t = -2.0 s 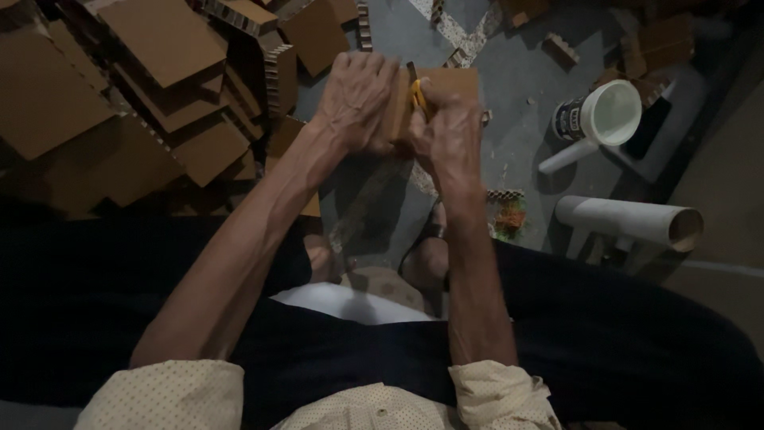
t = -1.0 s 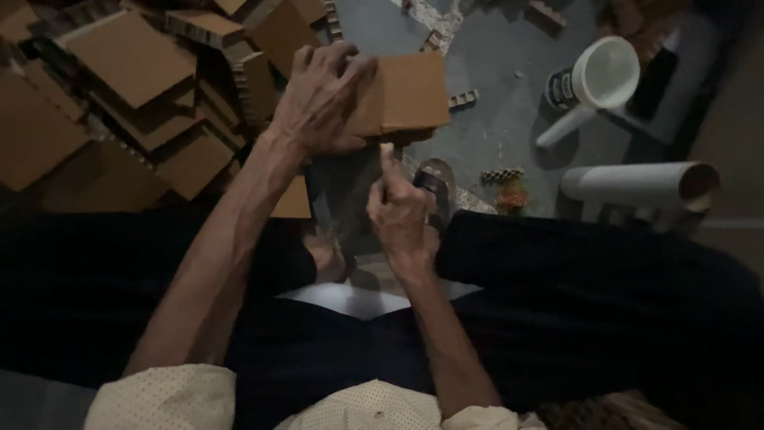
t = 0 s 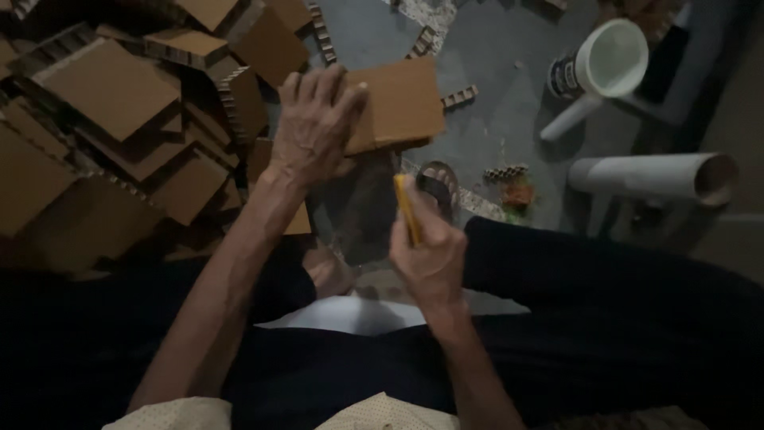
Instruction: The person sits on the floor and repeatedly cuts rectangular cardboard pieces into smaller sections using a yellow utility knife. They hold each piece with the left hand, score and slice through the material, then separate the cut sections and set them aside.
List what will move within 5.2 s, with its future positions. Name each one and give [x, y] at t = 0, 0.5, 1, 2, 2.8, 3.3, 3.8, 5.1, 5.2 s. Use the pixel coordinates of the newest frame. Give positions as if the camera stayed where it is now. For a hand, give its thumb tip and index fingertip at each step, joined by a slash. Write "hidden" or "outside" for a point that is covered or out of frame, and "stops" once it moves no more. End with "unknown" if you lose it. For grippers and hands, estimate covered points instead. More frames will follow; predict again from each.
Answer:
yellow utility knife: [407, 205] [381, 121] [383, 124] [383, 122] [382, 118] [380, 102] [384, 115] [453, 197] [436, 164]
brown honeycomb cardboard piece: [372, 109] [359, 111] [359, 113] [360, 114] [360, 114] [358, 113] [358, 112] [351, 112] [356, 105]
left hand: [352, 133]/[359, 88] [340, 168]/[353, 92] [344, 167]/[353, 89] [345, 167]/[355, 88] [342, 165]/[356, 88] [351, 160]/[354, 87] [362, 155]/[352, 90] [355, 151]/[345, 82] [353, 159]/[346, 88]
right hand: [404, 213]/[410, 171] [382, 135]/[386, 88] [383, 136]/[387, 94] [384, 135]/[386, 94] [382, 134]/[382, 90] [383, 115]/[381, 76] [386, 129]/[385, 93] [451, 209]/[463, 169] [432, 183]/[445, 140]

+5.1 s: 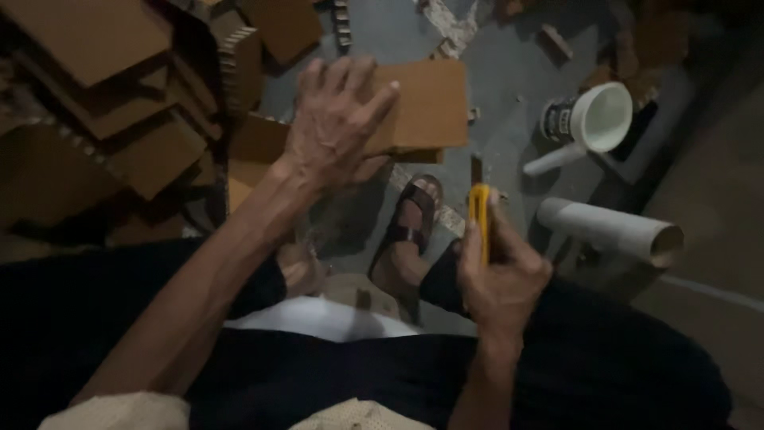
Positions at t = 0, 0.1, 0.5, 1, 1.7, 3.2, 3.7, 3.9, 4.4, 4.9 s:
yellow utility knife: [479, 215] [474, 181] [427, 134] [422, 115] [405, 193] [448, 246] [537, 235] [588, 224] [495, 174] [473, 123]
brown honeycomb cardboard piece: [390, 109] [396, 101] [392, 119] [394, 116] [389, 110] [388, 219] [391, 206] [377, 178] [142, 124] [201, 101]
brown honeycomb cardboard piece: hidden hidden hidden hidden hidden [390, 119] [390, 119] [390, 119] [390, 119] [377, 107]
left hand: [381, 147]/[396, 77] [376, 154]/[393, 84] [378, 166]/[394, 94] [379, 169]/[396, 93] [373, 160]/[391, 95] [407, 229]/[408, 221] [379, 231]/[388, 185] [342, 200]/[353, 147] [70, 69]/outside [318, 109]/[285, 74]
right hand: [475, 226]/[494, 191] [465, 198]/[488, 161] [429, 149]/[441, 107] [430, 137]/[431, 95] [401, 204]/[417, 171] [413, 232]/[439, 208] [525, 238]/[516, 234] [548, 210]/[552, 193] [472, 178]/[485, 162] [448, 120]/[460, 119]

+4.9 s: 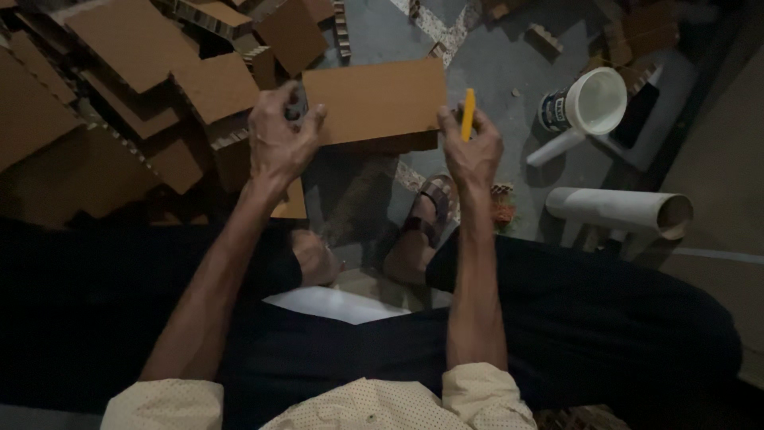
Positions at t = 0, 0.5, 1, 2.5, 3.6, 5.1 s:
yellow utility knife: [468, 115] [456, 118] [492, 153] [403, 115] [405, 146] [417, 129]
brown honeycomb cardboard piece: [375, 100] [380, 102] [401, 104] [379, 113] [381, 110] [385, 111]
left hand: [325, 109]/[295, 81] [323, 113]/[303, 89] [322, 135]/[322, 111] [372, 162]/[371, 76] [365, 158]/[376, 71] [381, 156]/[389, 91]
right hand: [444, 113]/[456, 113] [435, 119]/[443, 113] [530, 128]/[492, 108] [407, 130]/[415, 97] [404, 165]/[406, 132] [416, 143]/[427, 109]

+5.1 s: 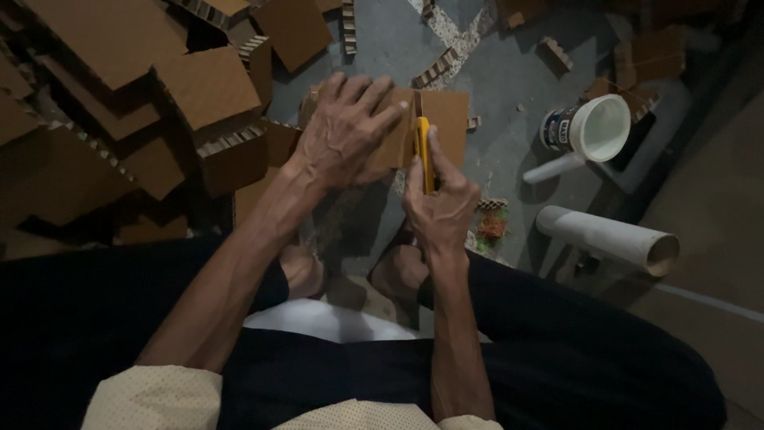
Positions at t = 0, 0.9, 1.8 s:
yellow utility knife: [424, 148] [426, 140] [420, 167]
right hand: [421, 163]/[437, 128] [424, 156]/[432, 120] [418, 182]/[427, 146]

